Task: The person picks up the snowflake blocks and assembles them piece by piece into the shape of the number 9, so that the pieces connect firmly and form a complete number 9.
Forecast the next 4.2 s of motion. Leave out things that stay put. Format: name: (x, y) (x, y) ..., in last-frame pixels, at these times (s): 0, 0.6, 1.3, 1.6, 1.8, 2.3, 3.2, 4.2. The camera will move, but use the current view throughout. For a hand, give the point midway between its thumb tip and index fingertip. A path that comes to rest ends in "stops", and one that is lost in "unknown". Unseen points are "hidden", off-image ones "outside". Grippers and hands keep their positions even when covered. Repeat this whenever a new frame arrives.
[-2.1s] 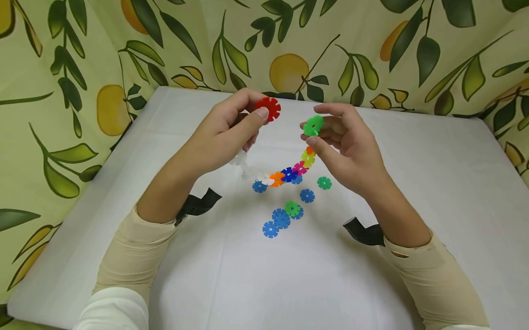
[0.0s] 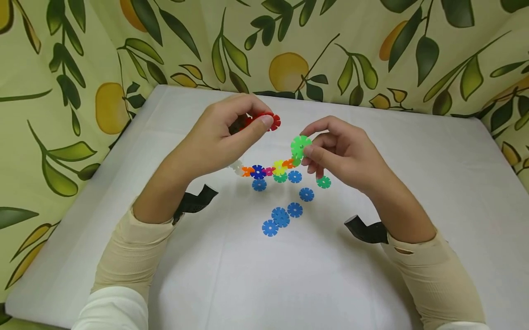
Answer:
multicolored snowflake block chain: (256, 171) (262, 177) (282, 170) (286, 183) (286, 185) (282, 188) (274, 189) (258, 185)
light green snowflake block: (302, 147) (304, 139) (315, 107) (304, 119) (301, 123) (300, 126) (306, 135) (312, 134)
left hand: (273, 123) (275, 122) (249, 84) (271, 103) (276, 110) (276, 112) (275, 117) (269, 114)
right hand: (307, 144) (311, 138) (324, 122) (315, 136) (311, 140) (309, 144) (313, 152) (316, 137)

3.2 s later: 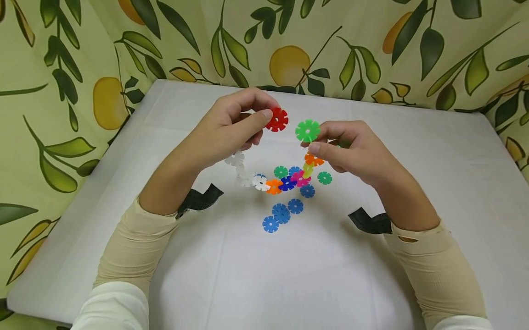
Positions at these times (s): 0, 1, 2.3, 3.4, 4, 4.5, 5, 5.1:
multicolored snowflake block chain: (275, 186) (258, 183) (271, 166) (272, 172) (287, 169) (291, 173) stops
light green snowflake block: (308, 131) (314, 130) (307, 147) (306, 143) (293, 108) (303, 126) stops
left hand: (276, 113) (270, 109) (299, 139) (292, 130) (281, 105) (302, 129) stops
right hand: (314, 149) (318, 132) (316, 138) (323, 132) (328, 125) (323, 130) (321, 133) (320, 133)

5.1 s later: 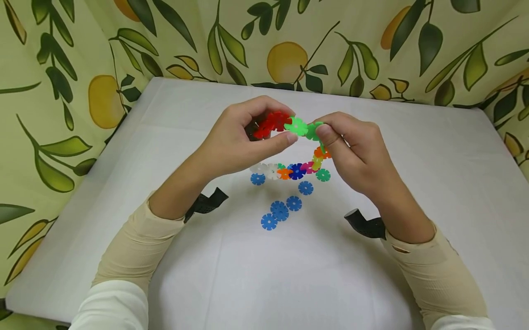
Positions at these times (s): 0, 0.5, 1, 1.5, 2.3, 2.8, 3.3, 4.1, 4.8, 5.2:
multicolored snowflake block chain: (286, 172) (286, 180) (284, 185) (285, 163) (282, 115) (254, 92) (258, 108) (260, 112) (258, 101) (265, 107)
light green snowflake block: (297, 126) (299, 130) (296, 128) (266, 90) (247, 86) (210, 84) hidden hidden hidden hidden
green snowflake block: (323, 175) (323, 175) (323, 175) (323, 175) (323, 175) (323, 175) (323, 172) (323, 174) (297, 135) (299, 131)
left hand: (296, 127) (296, 134) (292, 131) (264, 93) (307, 131) (275, 91) (270, 97) (266, 92) (285, 101) (295, 114)
right hand: (318, 131) (315, 130) (306, 128) (305, 139) (308, 121) (315, 168) (325, 181) (328, 179) (304, 147) (301, 146)

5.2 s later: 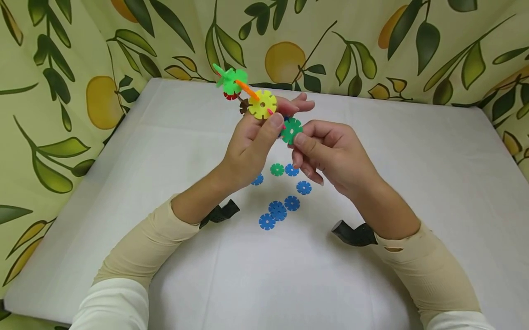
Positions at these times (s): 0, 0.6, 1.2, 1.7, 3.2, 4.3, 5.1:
multicolored snowflake block chain: (260, 107) (264, 113) (250, 107) (254, 111) (252, 108) (258, 109) (241, 99)
light green snowflake block: hidden hidden hidden hidden (206, 102) (214, 106) (194, 100)
green snowflake block: (291, 130) (288, 141) (268, 120) (265, 118) (285, 113) (289, 119) (256, 94)
green snowflake block: (277, 170) (277, 170) (277, 170) (278, 177) (304, 126) (302, 130) (278, 102)
left hand: (291, 114) (293, 126) (273, 101) (270, 97) (289, 108) (296, 116) (271, 90)
right hand: (297, 146) (288, 156) (285, 168) (279, 180) (308, 136) (306, 143) (277, 220)

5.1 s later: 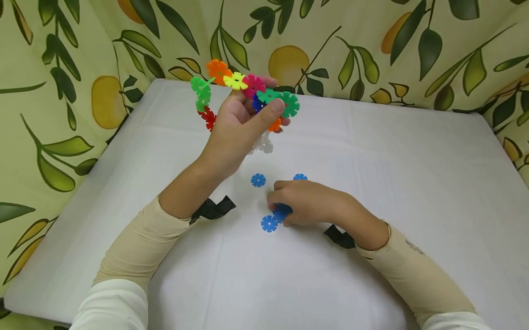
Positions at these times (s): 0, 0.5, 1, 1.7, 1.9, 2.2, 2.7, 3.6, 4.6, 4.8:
multicolored snowflake block chain: (248, 101) (255, 114) (257, 114) (260, 115) (258, 114) (256, 115) (254, 112) (258, 141) (255, 147) (253, 148)
green snowflake block: (269, 96) (263, 107) (254, 106) (263, 128) (262, 128) (262, 126) (261, 124) (272, 130) (265, 130) (265, 129)
green snowflake block: (287, 105) (268, 120) (249, 127) (268, 155) (268, 157) (272, 153) (278, 143) (287, 127) (294, 132) (293, 134)
blue snowflake block: (281, 214) (279, 217) (267, 191) (275, 167) (274, 168) (279, 164) (281, 158) (303, 138) stops
left hand: (278, 92) (270, 96) (263, 99) (284, 122) (282, 122) (278, 123) (279, 121) (281, 119) (283, 131) (284, 132)
right hand: (280, 222) (283, 226) (273, 203) (282, 186) (280, 185) (283, 179) (285, 171) (313, 131) (310, 134) (312, 136)

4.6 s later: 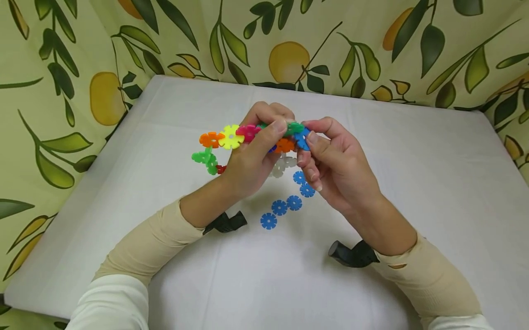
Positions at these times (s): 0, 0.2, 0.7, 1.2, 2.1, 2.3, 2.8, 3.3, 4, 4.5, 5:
multicolored snowflake block chain: (255, 145) (253, 146) (258, 143) (257, 134) (293, 137) (283, 144) (245, 117) (252, 126) (260, 149) (273, 168) (274, 172)
light green snowflake block: hidden hidden hidden hidden (288, 169) (272, 181) (230, 150) (237, 158) (240, 176) (253, 194) (259, 202)
green snowflake block: (264, 127) (264, 127) (275, 125) (259, 114) (273, 107) (263, 115) (217, 85) (227, 98) (251, 123) (265, 141) (265, 147)
green snowflake block: (293, 129) (293, 131) (289, 121) (273, 110) (282, 106) (269, 111) (225, 83) (234, 96) (257, 121) (272, 139) (273, 145)
blue snowflake block: (303, 138) (303, 140) (306, 131) (290, 122) (291, 102) (282, 109) (242, 78) (252, 93) (275, 121) (289, 140) (289, 145)
blue snowflake block: (268, 221) (268, 221) (268, 221) (268, 221) (268, 221) (268, 221) (268, 221) (271, 218) (284, 190) (309, 137) (307, 140)
left hand: (283, 128) (284, 129) (283, 109) (257, 92) (287, 102) (287, 117) (250, 93) (257, 104) (280, 133) (298, 151) (298, 155)
right hand: (310, 132) (312, 134) (317, 121) (286, 144) (319, 132) (311, 140) (295, 165) (274, 227) (290, 199) (316, 143) (314, 145)

